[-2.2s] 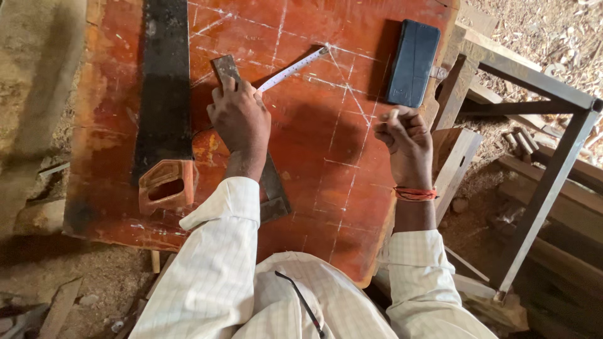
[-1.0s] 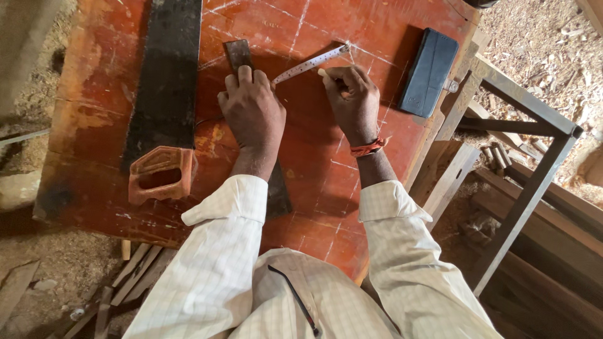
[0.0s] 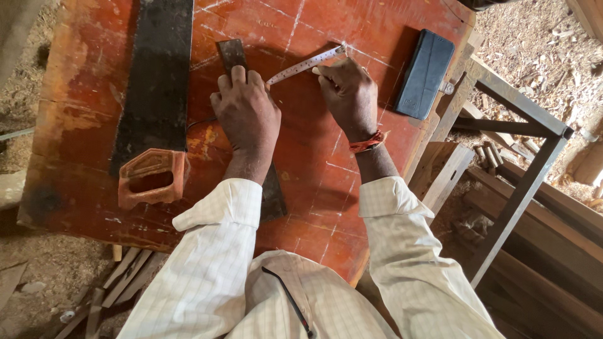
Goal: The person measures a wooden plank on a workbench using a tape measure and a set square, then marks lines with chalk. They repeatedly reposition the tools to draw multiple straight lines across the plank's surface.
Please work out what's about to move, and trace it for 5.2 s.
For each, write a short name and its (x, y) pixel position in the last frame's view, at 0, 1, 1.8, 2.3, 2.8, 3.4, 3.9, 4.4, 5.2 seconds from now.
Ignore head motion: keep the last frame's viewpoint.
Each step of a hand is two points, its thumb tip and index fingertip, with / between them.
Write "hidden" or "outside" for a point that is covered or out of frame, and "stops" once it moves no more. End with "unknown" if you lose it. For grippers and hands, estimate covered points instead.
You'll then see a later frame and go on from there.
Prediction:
white tape measure: (260, 89) (258, 86) (272, 117) (288, 160) (290, 162) (294, 161) (295, 160) (295, 162) (187, 222)
small piece of white chalk: (317, 71) (317, 71) (454, 192) (435, 199) (426, 197) (369, 170) (365, 163) (363, 165) (391, 209)
left hand: (262, 88)/(254, 88) (261, 85)/(255, 86) (299, 127)/(288, 133) (318, 177)/(315, 180) (318, 179)/(308, 171) (313, 182)/(309, 172) (312, 180)/(307, 172) (314, 181)/(309, 173) (209, 244)/(212, 221)
right hand: (322, 78)/(320, 70) (321, 76)/(318, 70) (457, 193)/(461, 182) (444, 200)/(449, 188) (426, 196)/(432, 190) (371, 173)/(373, 169) (369, 170)/(369, 164) (367, 171)/(366, 167) (385, 220)/(382, 212)

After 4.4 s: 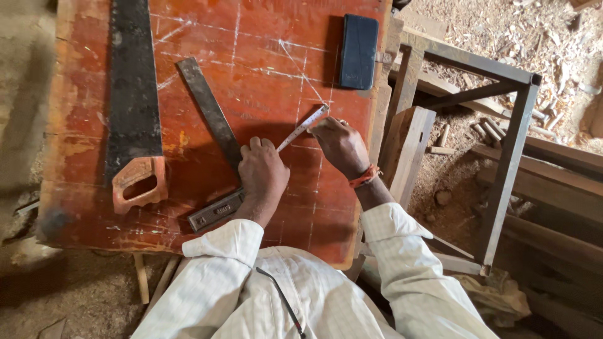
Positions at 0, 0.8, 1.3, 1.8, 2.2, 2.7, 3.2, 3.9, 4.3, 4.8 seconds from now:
hand saw with orange handle: (134, 94) (134, 94) (72, 71) (186, 119) (258, 161) (288, 160) (285, 155) (286, 152) stops
white tape measure: (270, 156) (177, 230) (113, 227) stops
small piece of white chalk: (310, 131) (346, 163) (299, 171) (281, 198) (339, 215) (364, 218) stops
left hand: (274, 159)/(266, 152) (181, 224)/(176, 201) (88, 151)/(38, 145) (205, 189)/(205, 193) (261, 171)/(240, 175) (270, 138)/(235, 87) (271, 138)/(238, 84) (273, 140)/(239, 81) (273, 143)/(241, 83) (276, 142)/(242, 86)
right hand: (316, 135)/(313, 132) (344, 175)/(340, 168) (294, 180)/(294, 173) (275, 202)/(278, 198) (323, 206)/(333, 208) (347, 209)/(357, 213) stops

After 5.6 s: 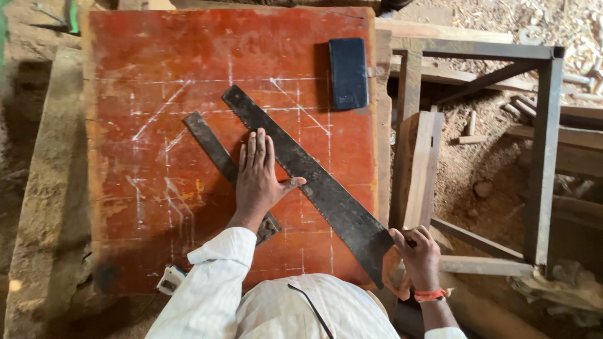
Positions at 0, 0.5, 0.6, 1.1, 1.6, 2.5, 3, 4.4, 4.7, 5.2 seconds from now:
hand saw with orange handle: (318, 186) (316, 188) (315, 183) (314, 177) (321, 177) (325, 179) (332, 194) (214, 188) (208, 189) (218, 175)
small piece of white chalk: (411, 240) (297, 140) (277, 116) (270, 107) (295, 127) (312, 142) (410, 177) (226, 253) (217, 273) (229, 254)
left hand: (304, 182)/(265, 134) (308, 182)/(268, 135) (309, 182)/(268, 135) (309, 180)/(270, 133) (311, 178)/(272, 132) (316, 178)/(276, 134) (301, 165)/(266, 129) (218, 181)/(202, 150) (230, 141)/(218, 107) (238, 146)/(223, 111)
right hand: (394, 233)/(401, 234) (301, 141)/(301, 135) (278, 119)/(278, 113) (271, 110)/(276, 108) (297, 129)/(301, 126) (315, 142)/(314, 139) (414, 182)/(410, 176) (228, 256)/(232, 253) (221, 276)/(224, 272) (230, 264)/(230, 254)

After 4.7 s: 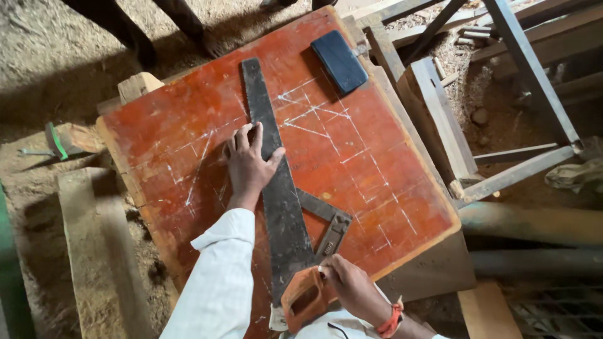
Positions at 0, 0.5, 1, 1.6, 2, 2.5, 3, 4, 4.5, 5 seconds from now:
hand saw with orange handle: (281, 198) (284, 182) (282, 179) (282, 175) (282, 176) (282, 178) (278, 191) (362, 184) (308, 216) (292, 230)
metal try square: (313, 204) (313, 204) (313, 204) (313, 204) (313, 204) (313, 204) (313, 204) (293, 201) (330, 187) (330, 187)
small piece of white chalk: (322, 269) (325, 247) (282, 92) (280, 91) (282, 94) (286, 118) (343, 230) (377, 255) (391, 265) (393, 271)
left hand: (281, 148)/(258, 122) (290, 150)/(265, 123) (293, 147)/(260, 122) (294, 147)/(260, 120) (294, 147)/(261, 120) (293, 147)/(260, 120) (283, 147)/(252, 119) (274, 200)/(249, 179) (201, 177)/(175, 161) (234, 169)/(203, 148)
right hand: (329, 270)/(327, 267) (331, 255)/(325, 248) (290, 93)/(289, 87) (282, 95)/(284, 90) (285, 96)/(285, 93) (289, 122)/(288, 119) (349, 238)/(344, 242) (421, 265)/(417, 253) (382, 284)/(379, 267) (381, 292)/(383, 274)

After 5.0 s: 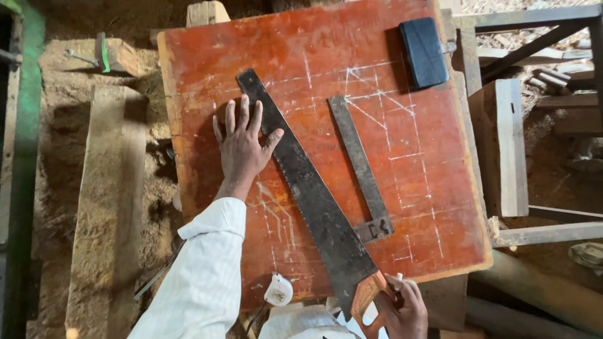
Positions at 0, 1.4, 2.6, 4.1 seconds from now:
hand saw with orange handle: (316, 205) (311, 182) (314, 188) (307, 185)
small piece of white chalk: (399, 277) (270, 75) (319, 156) (337, 229)
right hand: (381, 293)/(388, 276) (272, 75)/(273, 73) (323, 158)/(321, 156) (344, 230)/(345, 223)

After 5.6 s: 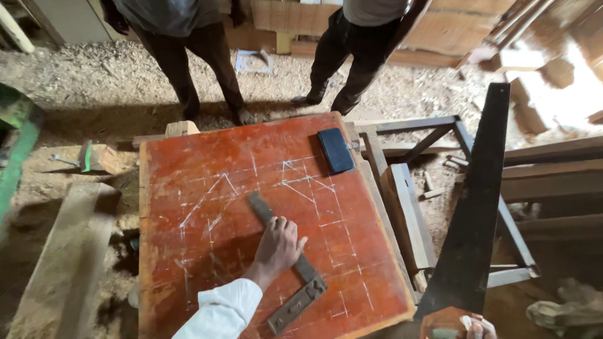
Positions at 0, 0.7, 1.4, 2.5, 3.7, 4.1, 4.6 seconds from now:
hand saw with orange handle: (473, 221) (469, 177) (461, 173) (436, 202) (399, 207) (296, 248) (292, 261)
small piece of white chalk: (467, 322) (480, 267) (473, 266) (430, 315) (421, 309) (374, 277) (383, 277)
left hand: (307, 235)/(294, 218) (332, 191)/(308, 170) (284, 193)/(272, 184) (275, 187)/(250, 169) (177, 238)/(186, 235) (189, 237)/(165, 231) (217, 237)/(184, 231)
right hand: (481, 310)/(470, 305) (491, 265)/(478, 266) (480, 257)/(466, 258) (444, 304)/(438, 297) (432, 300)/(423, 296) (370, 269)/(365, 268) (378, 269)/(372, 270)

